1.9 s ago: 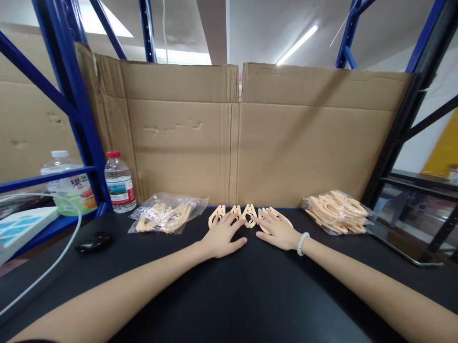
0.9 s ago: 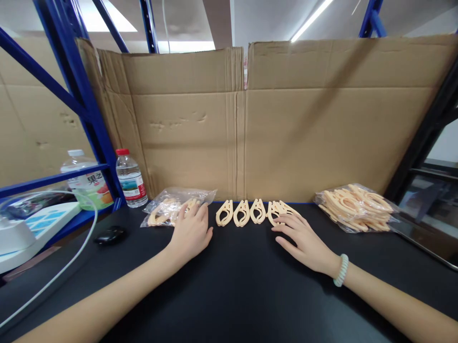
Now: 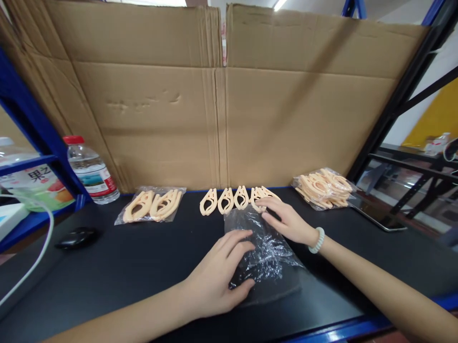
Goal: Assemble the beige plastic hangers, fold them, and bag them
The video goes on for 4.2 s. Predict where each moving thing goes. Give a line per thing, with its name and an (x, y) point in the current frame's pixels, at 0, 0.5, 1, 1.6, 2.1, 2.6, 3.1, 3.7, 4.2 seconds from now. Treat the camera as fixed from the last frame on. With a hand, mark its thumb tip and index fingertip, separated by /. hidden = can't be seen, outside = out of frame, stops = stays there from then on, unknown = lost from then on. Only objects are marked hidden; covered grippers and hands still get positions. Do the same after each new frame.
clear plastic bag: (262, 255) (264, 255) (269, 258) (262, 254) (258, 251) (255, 248) (257, 248) (253, 247) (249, 246)
folded beige hanger: (270, 195) (270, 195) (270, 195) (273, 199) (279, 204) (292, 212) (309, 266) (264, 251) (257, 234)
left hand: (248, 279)/(256, 252) (247, 297)/(265, 251) (249, 291)/(264, 251) (247, 294)/(267, 272) (243, 292)/(265, 275) (239, 287)/(258, 286) (243, 287)/(267, 270) (244, 290)/(268, 263) (244, 292)/(266, 261)
right hand: (264, 216)/(254, 207) (270, 210)/(263, 211) (274, 207)/(271, 208) (276, 193)/(260, 189) (290, 201)/(272, 195) (307, 220)/(298, 217) (342, 278)/(333, 267) (285, 299)/(265, 280) (264, 265)/(270, 273)

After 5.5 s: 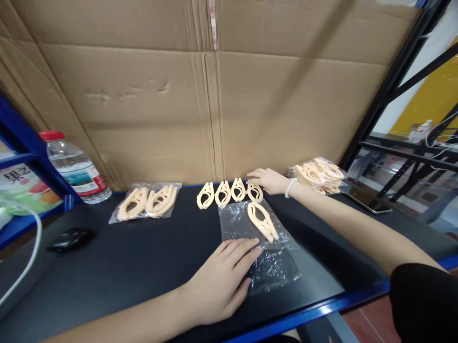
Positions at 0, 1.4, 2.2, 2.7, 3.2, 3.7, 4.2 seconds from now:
folded beige hanger: (254, 191) (274, 260) (232, 224) stops
folded beige hanger: (238, 190) (238, 190) (238, 190) (237, 192) (255, 194) (298, 200) (284, 270)
left hand: (245, 280)/(265, 254) (244, 279)/(265, 248) (243, 279)/(262, 246) (243, 281)/(261, 248) (243, 279)/(262, 249) (244, 277)/(263, 247) (243, 273)/(263, 242)
right hand: (263, 186)/(248, 183) (313, 294)/(280, 277) (276, 269)/(250, 262) (249, 185)/(230, 182) (267, 194)/(258, 191) (319, 197)/(317, 192) (344, 326)/(311, 296)

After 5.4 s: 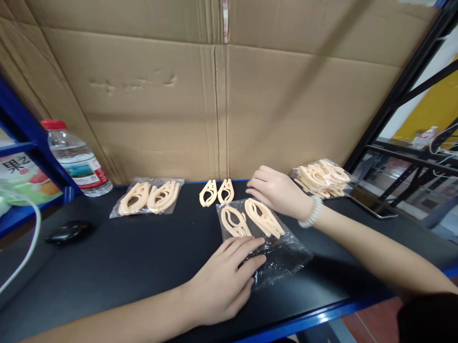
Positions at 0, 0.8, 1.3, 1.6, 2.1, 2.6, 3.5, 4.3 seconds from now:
clear plastic bag: (262, 241) (258, 241) (259, 238) (255, 231) (253, 229) (260, 242) (261, 239) (249, 222)
folded beige hanger: (225, 191) (247, 191) (297, 273) (261, 242) (236, 223) (233, 220) stops
folded beige hanger: (208, 193) (208, 193) (208, 193) (208, 193) (208, 193) (207, 194) (268, 203) (255, 212)
left hand: (247, 278)/(270, 262) (248, 280)/(265, 268) (247, 274)/(263, 249) (244, 272)/(262, 241) (246, 274)/(264, 242) (249, 278)/(261, 259) (246, 274)/(261, 256) (243, 264)/(261, 231)
right hand: (249, 190)/(251, 193) (259, 186)/(254, 188) outside/(344, 327) (280, 268)/(268, 264) (268, 258)/(253, 254) (232, 189)/(215, 188) (291, 199)/(280, 195) (262, 244)/(254, 235)

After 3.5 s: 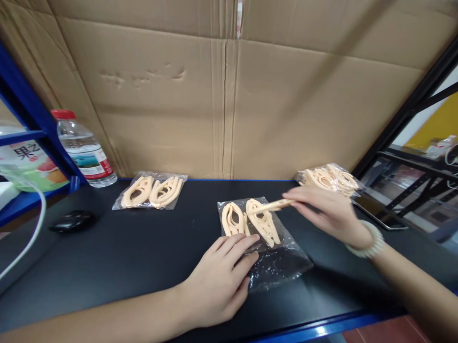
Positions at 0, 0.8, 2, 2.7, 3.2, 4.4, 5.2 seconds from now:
clear plastic bag: (262, 242) (247, 223) (246, 223) (241, 217) (241, 213) (328, 172) (335, 173)
folded beige hanger: (233, 221) (233, 221) (231, 218) (229, 213) (228, 210) hidden hidden
folded beige hanger: (272, 206) (258, 214) (251, 213) (248, 210) (250, 208) hidden hidden
left hand: (245, 276)/(261, 259) (242, 266)/(262, 234) (226, 229)/(224, 233) (226, 241)/(225, 242) (222, 230)/(216, 241) (321, 172)/(316, 167) (185, 189)/(176, 178)
right hand: (296, 203)/(285, 198) (263, 247)/(254, 237) (281, 215)/(285, 222) (278, 223)/(267, 219) (278, 221)/(276, 225) (346, 141)/(348, 137) unknown

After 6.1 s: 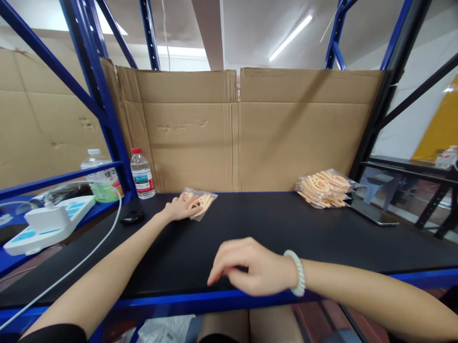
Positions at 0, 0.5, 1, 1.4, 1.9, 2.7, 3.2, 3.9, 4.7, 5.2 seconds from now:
clear bag of folded beige hangers: (196, 204) (233, 236) (235, 235) (235, 237) (235, 235) (235, 234) (235, 236) (236, 234) (235, 233) (239, 234)
left hand: (204, 207)/(198, 197) (240, 231)/(238, 205) (249, 244)/(241, 211) (248, 250)/(247, 214) (247, 249)/(247, 214) unknown
right hand: (233, 266)/(212, 283) (257, 208)/(241, 204) (250, 213)/(242, 216) (248, 215)/(247, 218) (255, 210)/(256, 214) (271, 210)/(268, 214) (266, 219)/(246, 224) (278, 213)/(269, 218) (255, 243)/(260, 242) (274, 236)/(277, 248)

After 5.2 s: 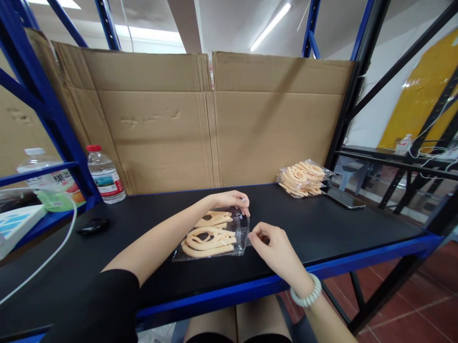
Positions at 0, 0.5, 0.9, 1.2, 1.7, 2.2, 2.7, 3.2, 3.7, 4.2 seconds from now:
left hand: (252, 207)/(246, 209) (254, 208)/(253, 211) (254, 210)/(254, 210) (256, 209)/(256, 205) (260, 232)/(254, 209) (259, 235)/(254, 213) (244, 222)/(244, 202) (197, 214)/(197, 203) (204, 226)/(201, 213) (206, 228)/(204, 212)
right hand: (250, 233)/(254, 244) (245, 242)/(226, 239) (259, 242)/(256, 250) (262, 248)/(258, 254) (263, 252)/(257, 255) (258, 224)/(255, 228) (263, 249)/(249, 253) (246, 217)/(233, 225) (238, 226)/(223, 223) (227, 225)/(212, 216)

